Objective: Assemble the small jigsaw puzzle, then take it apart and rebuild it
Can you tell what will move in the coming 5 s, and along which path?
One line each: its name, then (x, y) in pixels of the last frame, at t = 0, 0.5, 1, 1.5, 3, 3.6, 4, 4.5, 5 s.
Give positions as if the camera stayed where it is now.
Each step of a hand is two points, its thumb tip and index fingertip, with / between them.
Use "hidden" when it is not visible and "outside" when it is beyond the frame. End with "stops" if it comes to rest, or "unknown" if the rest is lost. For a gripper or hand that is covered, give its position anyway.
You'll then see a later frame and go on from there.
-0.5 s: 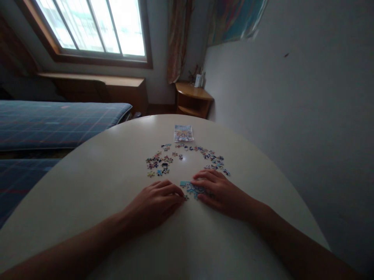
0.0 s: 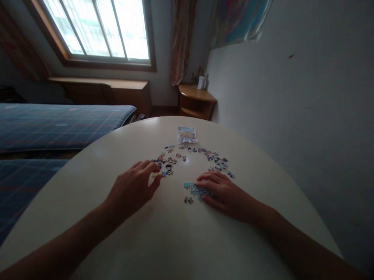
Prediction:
small multicolored puzzle piece: (170, 149) (170, 149) (170, 149) (170, 149) (170, 149) (170, 149) (170, 147) (175, 148) (185, 177)
left hand: (160, 176)/(160, 175) (152, 171)/(152, 170) (153, 164)/(156, 157) (152, 163)/(153, 161) (162, 171)/(165, 165) (164, 161)/(166, 156) (171, 146)/(171, 147) (174, 149)/(175, 148) (183, 174)/(183, 177)

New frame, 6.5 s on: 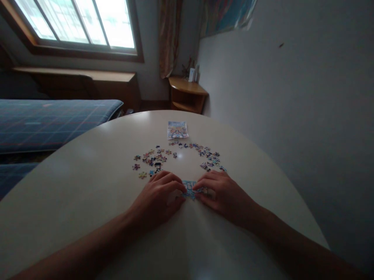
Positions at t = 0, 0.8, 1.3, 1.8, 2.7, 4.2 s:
left hand: (182, 197)/(186, 195) (183, 196)/(187, 196) (183, 195)/(190, 197) (180, 196)/(186, 192) (175, 203)/(176, 201) (177, 199)/(187, 190)
right hand: (197, 195)/(194, 192) (198, 196)/(193, 193) (197, 196)/(192, 196) (197, 198)/(190, 197) (194, 203)/(184, 198) (221, 167)/(218, 165)

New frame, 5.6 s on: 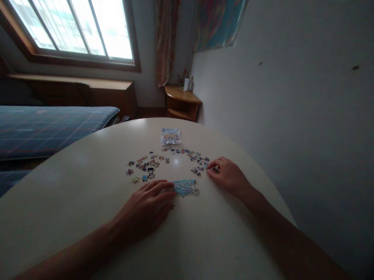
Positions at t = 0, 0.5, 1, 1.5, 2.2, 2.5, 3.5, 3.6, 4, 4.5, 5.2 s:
light blue puzzle piece: (209, 170) (209, 173) (201, 181) (177, 190) (176, 188) (176, 189) (175, 192) (174, 191) (167, 189) (169, 186) (170, 186)
left hand: (168, 203)/(178, 195) (168, 203)/(178, 195) (170, 203)/(179, 194) (173, 193)/(177, 185) (172, 190)/(171, 187) (171, 191)/(173, 187) (170, 195)/(173, 192) (169, 194)/(173, 194) (165, 190)/(168, 191) (168, 191)/(169, 192) (167, 191)/(171, 193)
right hand: (209, 170)/(209, 171) (212, 174)/(208, 173) (204, 181)/(202, 181) (178, 189)/(178, 189) (178, 192)/(175, 185) (177, 192)/(176, 187) (177, 196)/(173, 190) (177, 195)/(173, 190) (183, 193)/(178, 182) (182, 193)/(177, 185) (182, 193)/(175, 186)

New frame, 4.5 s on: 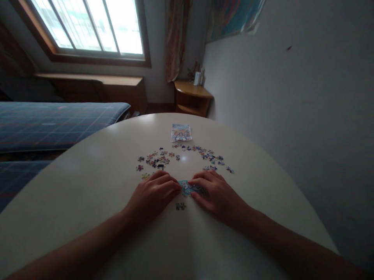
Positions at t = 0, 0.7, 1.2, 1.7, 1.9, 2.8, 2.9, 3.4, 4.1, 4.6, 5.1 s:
assembled light blue puzzle section: (193, 188) (193, 188) (193, 188) (193, 188) (193, 188) (187, 189) (187, 189) (187, 187) (186, 190) stops
left hand: (179, 190)/(180, 191) (178, 190)/(182, 192) (178, 190)/(181, 193) (178, 190)/(181, 193) (179, 191)/(182, 193) (176, 192)/(183, 191) (174, 193)/(184, 191) (170, 191)/(180, 191) (169, 188)/(178, 189) (158, 172)/(163, 168) (162, 174)/(166, 176)
right hand: (193, 194)/(188, 184) (193, 193)/(187, 186) (193, 193)/(184, 187) (192, 193)/(183, 187) (191, 194)/(182, 187) (190, 198)/(181, 187) (190, 200)/(181, 187) (190, 205)/(182, 187) (190, 202)/(181, 189) stops

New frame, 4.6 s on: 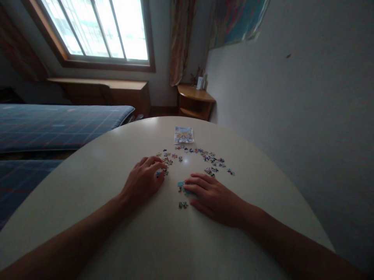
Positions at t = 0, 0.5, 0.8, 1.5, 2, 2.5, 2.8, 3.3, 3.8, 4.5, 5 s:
left hand: (162, 172)/(166, 168) (166, 174)/(169, 176) (165, 173)/(169, 171) (162, 171)/(167, 163) (163, 171)/(169, 163) (166, 174)/(176, 168) (161, 172)/(166, 166) (146, 176)/(148, 173) (148, 175)/(151, 175) (147, 164)/(151, 157) (152, 163)/(155, 162)
right hand: (193, 202)/(183, 188) (192, 202)/(182, 189) (192, 203)/(181, 187) (191, 205)/(181, 187) (191, 205)/(181, 188) (198, 187)/(190, 175) (209, 173)/(203, 168) (214, 167)/(208, 164) stops

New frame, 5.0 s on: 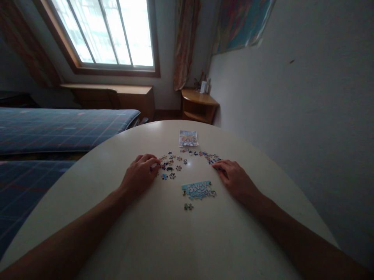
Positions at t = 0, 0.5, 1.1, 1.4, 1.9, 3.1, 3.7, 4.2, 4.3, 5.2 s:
black and white puzzle piece: (169, 169) (169, 169) (169, 169) (169, 169) (169, 169) (164, 180) stops
left hand: (158, 165)/(161, 164) (157, 164)/(159, 161) (161, 167)/(165, 164) (161, 167)/(165, 164) (160, 175)/(173, 161) (166, 167)/(167, 161) (169, 170)/(170, 163) (169, 170)/(170, 169) (167, 169)/(169, 169) (150, 159)/(149, 158)

